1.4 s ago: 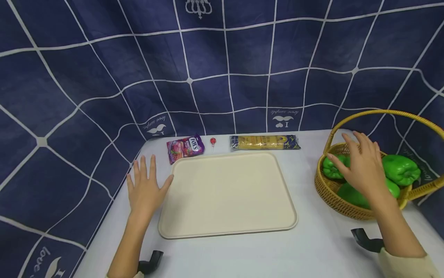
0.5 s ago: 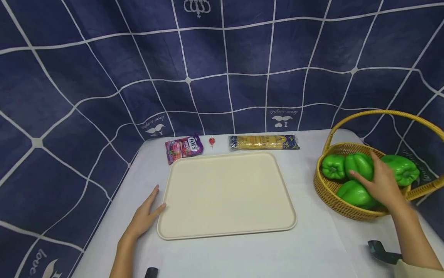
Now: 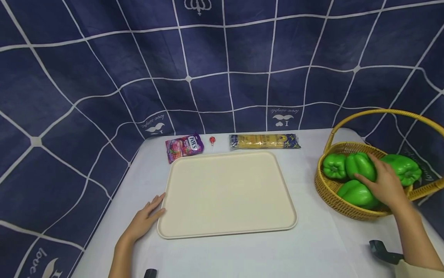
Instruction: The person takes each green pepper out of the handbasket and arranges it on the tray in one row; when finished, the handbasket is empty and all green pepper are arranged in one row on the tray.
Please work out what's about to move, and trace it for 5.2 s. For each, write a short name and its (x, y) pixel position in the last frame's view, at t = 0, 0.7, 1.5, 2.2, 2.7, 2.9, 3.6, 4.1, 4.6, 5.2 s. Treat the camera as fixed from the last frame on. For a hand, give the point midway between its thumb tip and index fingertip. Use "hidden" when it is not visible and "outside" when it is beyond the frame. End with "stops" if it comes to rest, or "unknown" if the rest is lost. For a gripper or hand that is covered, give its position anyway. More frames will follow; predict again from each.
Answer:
green bell pepper: (361, 168) (354, 163) (255, 157) (212, 160) (198, 166) (198, 168) (199, 171) (177, 172) (167, 175) (169, 176)
right hand: (365, 163) (354, 160) (251, 158) (210, 160) (193, 166) (193, 168) (193, 172) (174, 173) (163, 176) (185, 172)

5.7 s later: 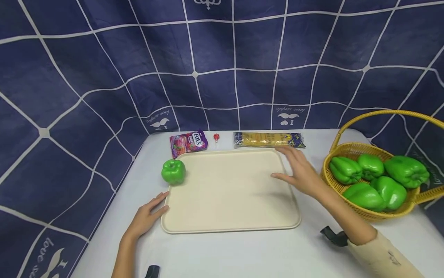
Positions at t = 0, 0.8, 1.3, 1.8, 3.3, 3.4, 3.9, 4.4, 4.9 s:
green bell pepper: (345, 170) (345, 170) (344, 169) (344, 168) (239, 164) (234, 164) (216, 168) (204, 168) (193, 169)
right hand: (273, 162) (354, 160) (347, 166) (347, 167) (236, 165) (230, 165) (210, 168) (199, 166) (188, 166)

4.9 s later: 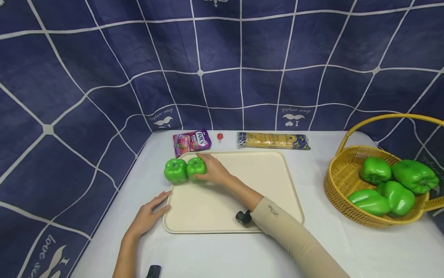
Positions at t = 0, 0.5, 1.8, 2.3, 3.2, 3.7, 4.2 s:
green bell pepper: (414, 176) (414, 176) (414, 176) (414, 173) (385, 167) (324, 158) (265, 154)
right hand: (191, 165) (191, 165) (392, 155) (412, 164) (390, 164) (326, 157) (260, 154)

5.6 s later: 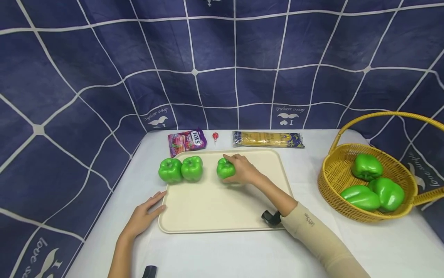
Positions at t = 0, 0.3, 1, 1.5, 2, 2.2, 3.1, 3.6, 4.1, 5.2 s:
green bell pepper: (226, 168) (224, 168) (213, 166) stops
green bell pepper: (367, 167) (367, 167) (367, 167) (367, 167) (367, 167) (367, 167) (366, 165) (362, 165) (365, 164) (266, 166)
right hand: (221, 169) (220, 167) (210, 165) (211, 164) (256, 161) (294, 158) (364, 162) (357, 164) (364, 167) (266, 168)

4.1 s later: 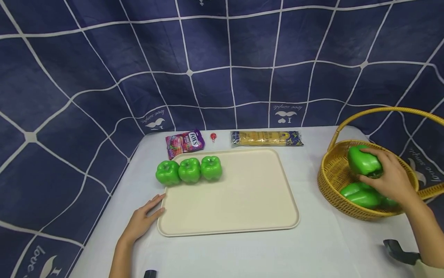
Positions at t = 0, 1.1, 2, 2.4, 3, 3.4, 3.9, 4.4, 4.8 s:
green bell pepper: (364, 161) (264, 166) (237, 167) (233, 166) stops
right hand: (363, 164) (264, 168) (234, 165) (232, 163) (230, 161) (254, 162) (334, 169) (363, 187) (366, 190)

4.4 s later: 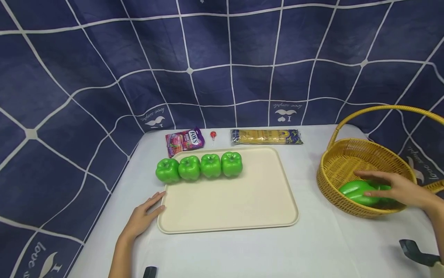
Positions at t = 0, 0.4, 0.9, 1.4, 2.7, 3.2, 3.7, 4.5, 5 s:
green bell pepper: (359, 192) (360, 192) (360, 192) (358, 188) (285, 165) (267, 162) (266, 163) (258, 164) (254, 163)
right hand: (362, 185) (365, 188) (364, 191) (362, 187) (289, 164) (266, 162) (259, 164) (257, 164) (254, 162)

